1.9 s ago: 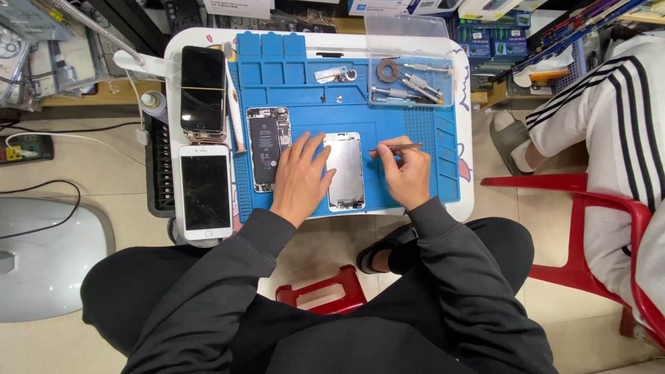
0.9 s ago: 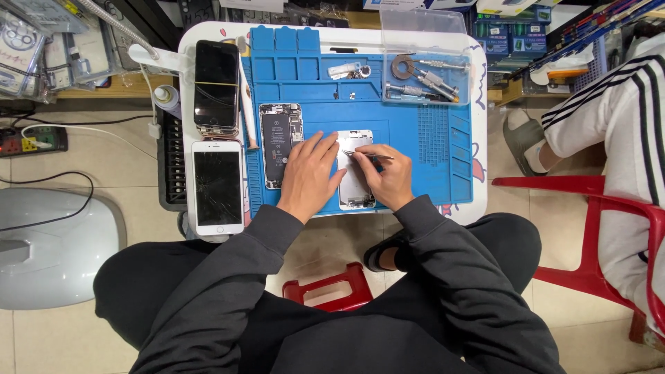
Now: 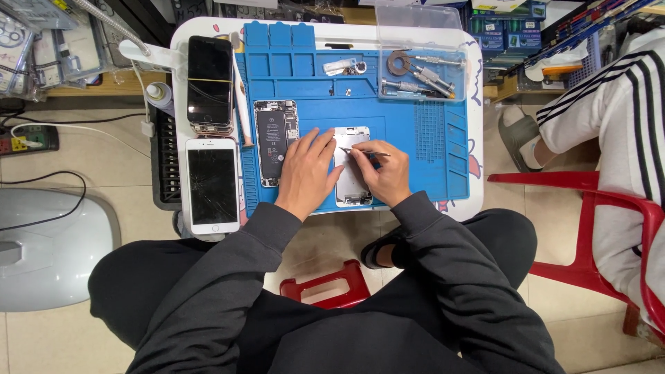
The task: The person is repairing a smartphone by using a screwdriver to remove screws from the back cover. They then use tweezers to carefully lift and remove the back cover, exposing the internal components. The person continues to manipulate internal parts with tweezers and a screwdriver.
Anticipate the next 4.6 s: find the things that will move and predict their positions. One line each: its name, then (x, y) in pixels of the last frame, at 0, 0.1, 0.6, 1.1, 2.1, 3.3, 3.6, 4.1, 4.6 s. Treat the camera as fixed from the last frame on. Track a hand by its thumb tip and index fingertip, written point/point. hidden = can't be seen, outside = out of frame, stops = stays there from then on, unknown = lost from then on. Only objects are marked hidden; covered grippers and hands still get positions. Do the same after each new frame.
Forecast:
white phone screen assembly with metal backplate: (352, 166) (352, 166) (352, 166) (352, 166) (353, 163) (345, 155) (346, 149) stops
curved metal tweezers: (367, 152) (366, 151) (364, 155) (363, 155) (489, 152) (427, 159) (425, 162) (420, 162) (422, 170)
left hand: (340, 168)/(333, 143) (340, 168)/(333, 143) (339, 167)/(333, 143) (339, 167)/(333, 143) (353, 202)/(367, 189) (335, 175)/(349, 147) (344, 168)/(357, 136) (359, 164)/(349, 128) (340, 168)/(339, 139)
right hand: (354, 148)/(353, 149) (354, 148)/(352, 149) (351, 151)/(348, 152) (351, 151)/(348, 153) (472, 145)/(470, 145) (408, 173)/(410, 155) (415, 168)/(412, 158) (413, 168)/(411, 156) (406, 176)/(408, 155)

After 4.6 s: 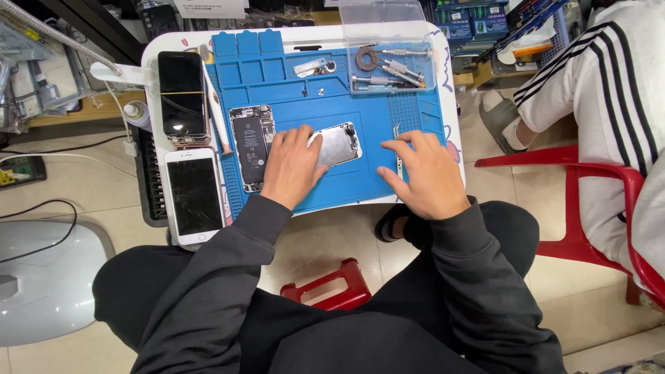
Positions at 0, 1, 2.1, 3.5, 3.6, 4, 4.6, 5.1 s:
silver precision screwdriver: (403, 70) (404, 71) (388, 132) (374, 140) stops
left hand: (323, 168)/(318, 140) (341, 197)/(349, 166) (345, 197)/(344, 167) (349, 192)/(346, 159) stops
right hand: (385, 168)/(385, 147) (405, 77)/(413, 75) (379, 129)/(381, 133) (361, 147)/(359, 145) stops

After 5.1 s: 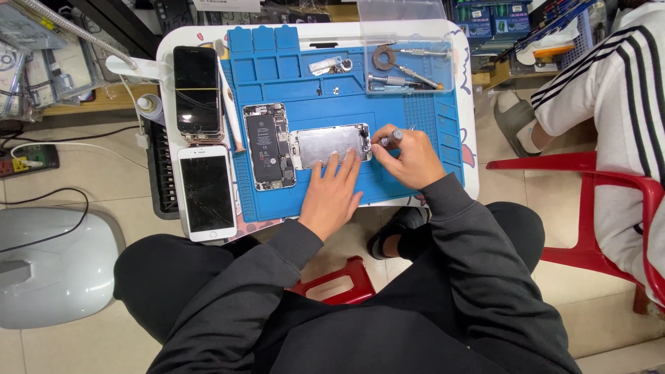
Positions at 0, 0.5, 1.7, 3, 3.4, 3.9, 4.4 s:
left hand: (360, 192)/(359, 159) (360, 192)/(359, 160) (361, 192)/(358, 160) (342, 165)/(326, 131) (341, 164)/(337, 131) (340, 164)/(339, 136) (340, 165)/(341, 136)

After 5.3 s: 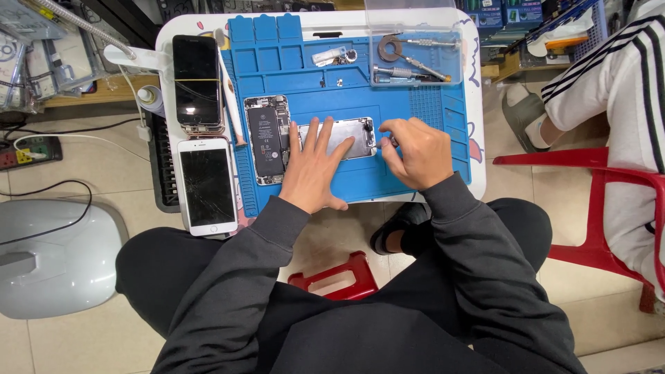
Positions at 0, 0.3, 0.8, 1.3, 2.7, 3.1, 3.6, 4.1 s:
left hand: (347, 209)/(352, 140) (346, 209)/(352, 140) (349, 210)/(352, 140) (352, 211)/(350, 142) (351, 176)/(348, 141) (352, 160)/(348, 151) (352, 159)/(352, 154) (358, 157)/(355, 156)
right hand: (383, 136)/(382, 132) (380, 136)/(381, 130) (379, 141)/(382, 127) (384, 139)/(389, 121) (387, 138)/(394, 119) (380, 143)/(386, 124) (376, 145)/(383, 129) (382, 138)/(390, 124)

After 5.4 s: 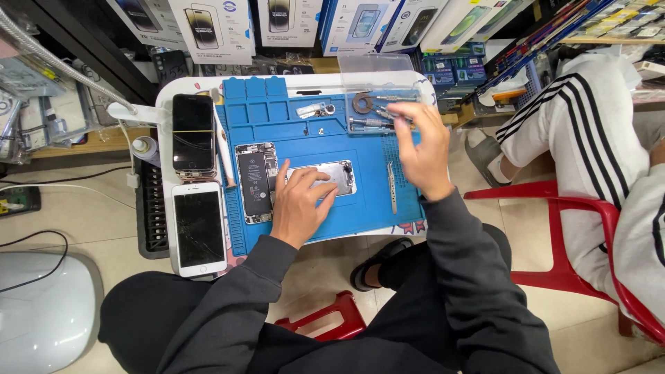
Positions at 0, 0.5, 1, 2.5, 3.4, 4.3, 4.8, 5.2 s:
curved metal tweezers: (392, 187) (392, 187) (392, 187) (385, 171) (399, 179) (401, 178) (397, 180) (389, 188)
left hand: (335, 190)/(335, 188) (333, 194)/(334, 194) (332, 197)/(333, 197) (327, 179)/(328, 175) (329, 181)/(328, 175) (329, 180)/(328, 176) (335, 185)/(337, 180) (336, 187)/(337, 183)

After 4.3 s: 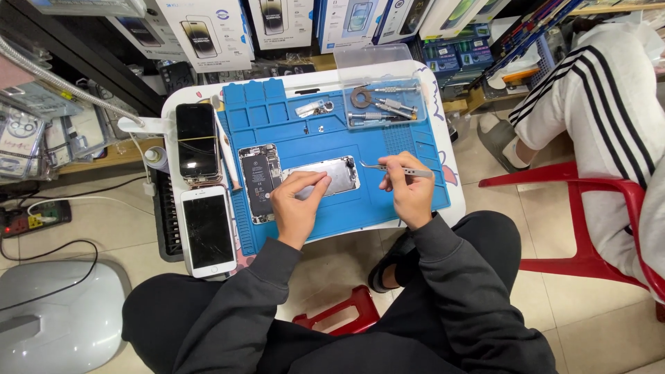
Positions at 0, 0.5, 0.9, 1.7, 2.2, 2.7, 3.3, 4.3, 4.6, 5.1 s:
curved metal tweezers: (401, 170) (397, 173) (389, 181) (379, 183) (378, 182) (374, 181) (373, 180) (467, 170) (458, 168) (453, 165)
left hand: (329, 177)/(327, 173) (334, 181)/(335, 177) (335, 183)/(337, 180) (336, 186)/(340, 185) (339, 189)/(342, 189) (338, 191)/(340, 191) (337, 190)/(339, 190) (301, 200)/(296, 169) (307, 200)/(298, 172) (313, 213)/(300, 181)
right hand: (391, 160)/(380, 160) (377, 172)/(376, 169) (367, 181)/(370, 175) (357, 185)/(356, 185) (357, 186)/(355, 187) (357, 186)/(355, 192) (355, 185)/(352, 192) (453, 166)/(449, 167) (449, 164)/(446, 163) (443, 162)/(443, 161)

